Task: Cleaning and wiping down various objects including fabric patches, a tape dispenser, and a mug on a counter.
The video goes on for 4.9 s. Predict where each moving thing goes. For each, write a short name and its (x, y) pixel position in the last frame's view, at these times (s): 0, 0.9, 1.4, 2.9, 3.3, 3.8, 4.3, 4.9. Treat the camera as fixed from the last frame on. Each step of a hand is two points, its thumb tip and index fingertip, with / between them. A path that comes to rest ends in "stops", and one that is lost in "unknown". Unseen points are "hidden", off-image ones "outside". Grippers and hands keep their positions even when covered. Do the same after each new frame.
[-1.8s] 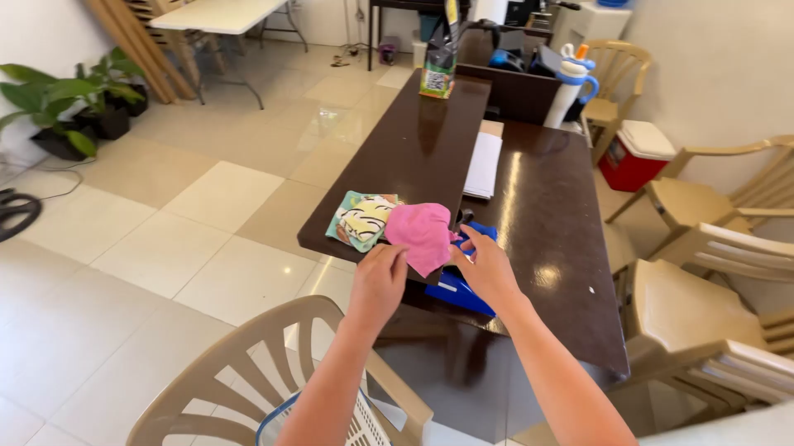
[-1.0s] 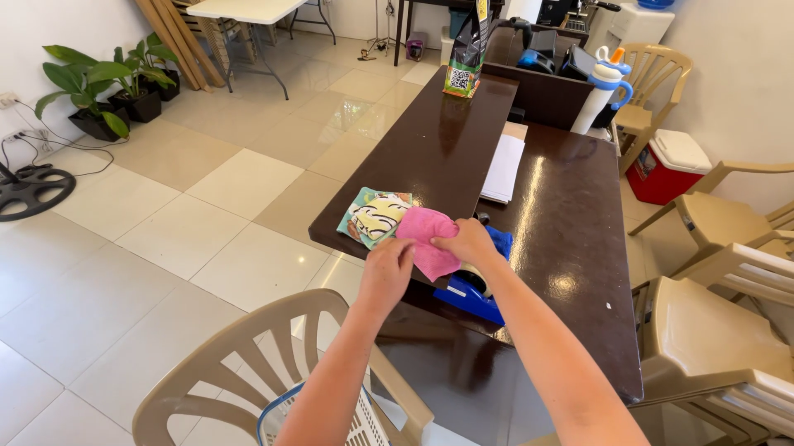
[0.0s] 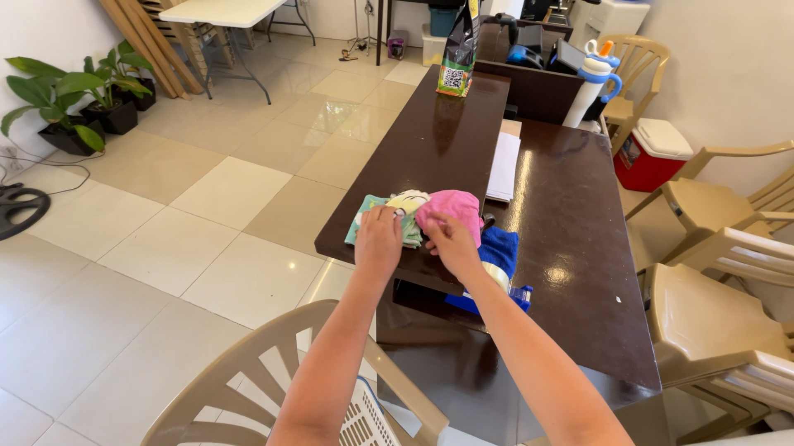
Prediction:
pink cloth: (453, 212) (449, 232) stops
yellow and white patterned cloth: (408, 206) (550, 296) (781, 369) (671, 335) (670, 307) (660, 252) (645, 239) (680, 300)
left hand: (398, 218)/(395, 214) (495, 258)/(496, 260) (635, 295)/(635, 285) (639, 356)/(611, 329) (637, 332)/(609, 306) (626, 277)/(600, 259) (616, 260)/(591, 246) (645, 319)/(616, 298)
right hand: (427, 224)/(429, 216) (522, 280)/(527, 238) (655, 329)/(654, 330) (629, 357)/(616, 328) (628, 332)/(617, 304) (622, 277)/(607, 258) (611, 264)/(597, 246) (632, 321)/(617, 296)

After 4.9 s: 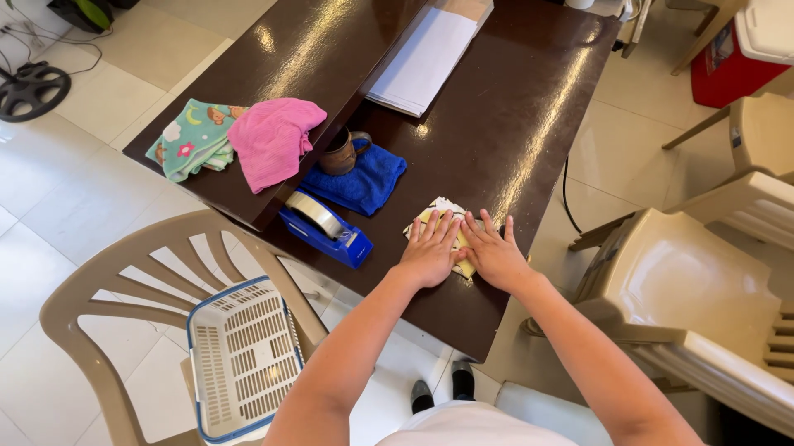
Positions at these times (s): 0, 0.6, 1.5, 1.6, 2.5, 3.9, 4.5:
yellow and white patterned cloth: (445, 235) (439, 270) (471, 193) (475, 185) (487, 256) (413, 250) (426, 211)
left hand: (465, 251)/(455, 223) (453, 297)/(443, 255) (481, 218)/(473, 186) (484, 208)/(478, 177) (493, 288)/(495, 251) (443, 287)/(417, 235) (459, 233)/(428, 191)
right hand: (465, 251)/(463, 221) (449, 291)/(446, 264) (481, 216)/(480, 190) (486, 206)/(484, 180) (498, 285)/(499, 257) (432, 269)/(424, 244) (446, 223)/(435, 201)

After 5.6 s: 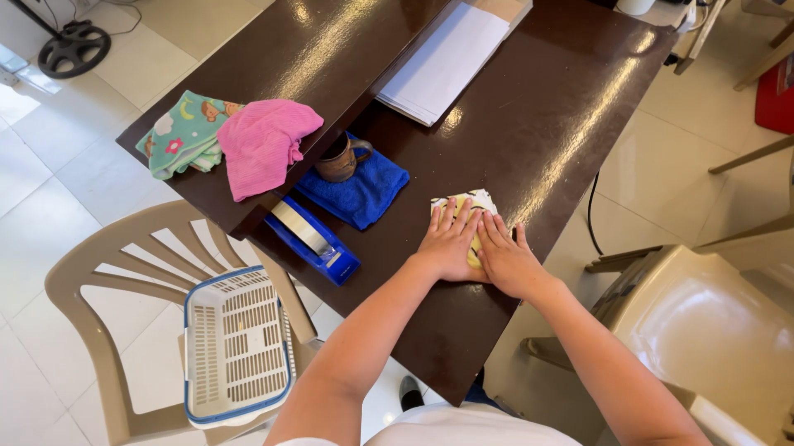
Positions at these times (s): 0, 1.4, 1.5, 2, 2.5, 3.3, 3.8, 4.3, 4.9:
yellow and white patterned cloth: (466, 225) (444, 221) (445, 210) (441, 158) (454, 152) (502, 217) (508, 163) (478, 122) (512, 127)
left hand: (487, 275)/(476, 212) (467, 255)/(450, 222) (469, 242)/(450, 211) (472, 188)/(444, 152) (488, 185)/(451, 133) (521, 239)/(491, 210) (526, 182)/(493, 160) (499, 128)/(465, 119) (540, 130)/(505, 119)
right hand: (481, 254)/(481, 223) (465, 246)/(459, 212) (466, 233)/(460, 202) (462, 174)/(453, 148) (472, 168)/(462, 143) (511, 248)/(498, 212) (520, 186)/(502, 160) (496, 136)/(477, 117) (525, 151)/(510, 125)

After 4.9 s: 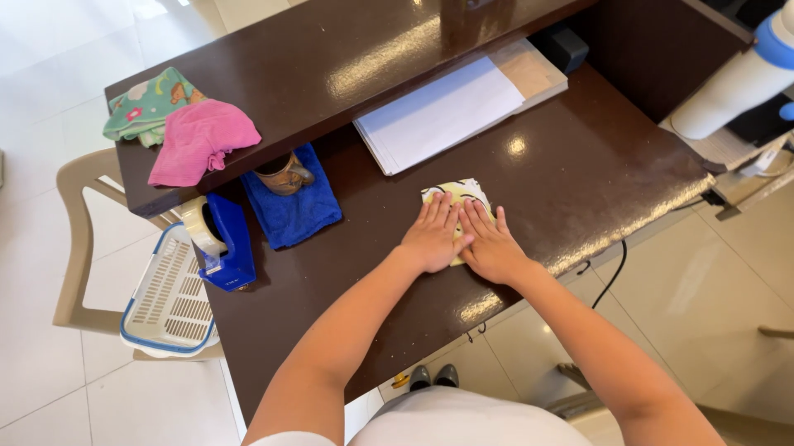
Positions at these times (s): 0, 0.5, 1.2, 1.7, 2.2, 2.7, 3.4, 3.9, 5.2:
yellow and white patterned cloth: (457, 217) (459, 274) (460, 198) (479, 162) (519, 218) (505, 255) (498, 186) (504, 149) (548, 232)
left hand: (473, 236)/(455, 205) (466, 309)/(457, 264) (476, 221)/(457, 188) (499, 179)/(477, 152) (539, 245)/(519, 207) (510, 273)/(513, 246) (501, 203)/(493, 174) (510, 160)/(496, 136) (549, 253)/(551, 218)
right hand: (459, 247)/(463, 212) (457, 312)/(464, 270) (463, 231)/(464, 195) (483, 192)/(483, 161) (519, 255)/(525, 215) (515, 286)/(513, 252) (502, 214)/(503, 183) (508, 172)/(504, 144) (553, 260)/(552, 228)

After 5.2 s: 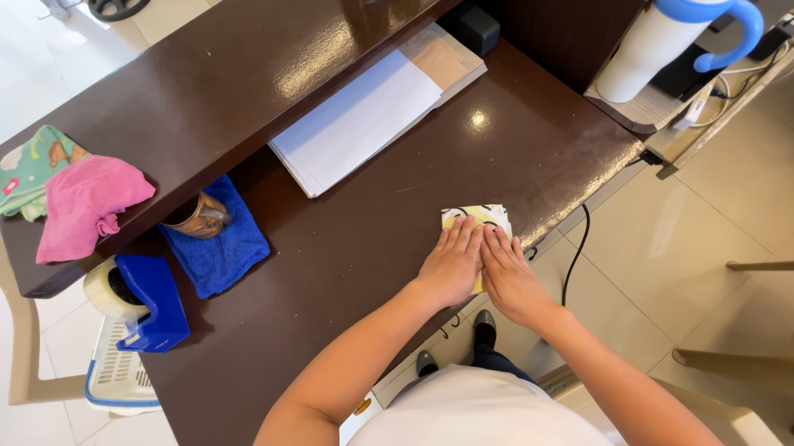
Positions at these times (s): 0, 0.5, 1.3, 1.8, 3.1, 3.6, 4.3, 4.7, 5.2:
yellow and white patterned cloth: (476, 243) (463, 175) (470, 126) (525, 177) (500, 104) (522, 107) (541, 192) (533, 145) (531, 90)
left hand: (480, 266)/(478, 228) (470, 194)/(459, 162) (480, 140)/(470, 113) (531, 193)/(526, 165) (514, 113)/(491, 90) (536, 119)/(519, 93) (536, 197)/(547, 175) (534, 157)/(527, 129) (537, 96)/(523, 73)
right hand: (485, 272)/(481, 238) (468, 208)/(469, 172) (478, 155)/(478, 126) (529, 211)/(530, 176) (515, 125)/(502, 101) (536, 132)/(526, 105) (553, 215)/(548, 176) (539, 161)/(538, 133) (544, 99)/(537, 76)

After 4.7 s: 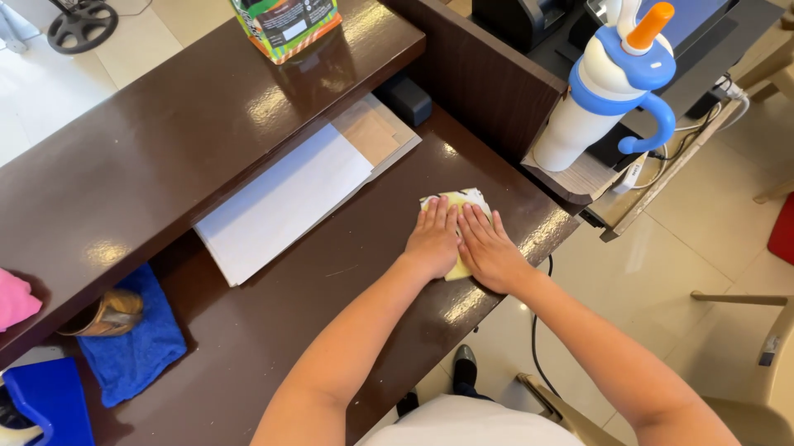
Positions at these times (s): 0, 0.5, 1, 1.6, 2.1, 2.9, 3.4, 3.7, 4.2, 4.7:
yellow and white patterned cloth: (455, 228) (456, 168) (451, 131) (494, 176) (524, 245) (460, 271) (494, 215) (496, 207) (462, 286) (371, 297)
left hand: (457, 241)/(451, 208) (462, 174)/(449, 148) (460, 135)/(451, 108) (497, 181)/(495, 156) (517, 254)/(532, 230) (465, 304)/(456, 269) (500, 245)/(492, 209) (504, 233)/(498, 199) (460, 321)/(465, 284) (371, 329)/(372, 294)
right hand: (460, 247)/(460, 216) (466, 180)/(460, 154) (468, 140)/(462, 116) (500, 196)/(500, 168) (517, 271)/(531, 242) (470, 286)/(459, 257) (504, 229)/(499, 198) (508, 219)/(504, 188) (473, 307)/(471, 271) (384, 315)/(380, 278)

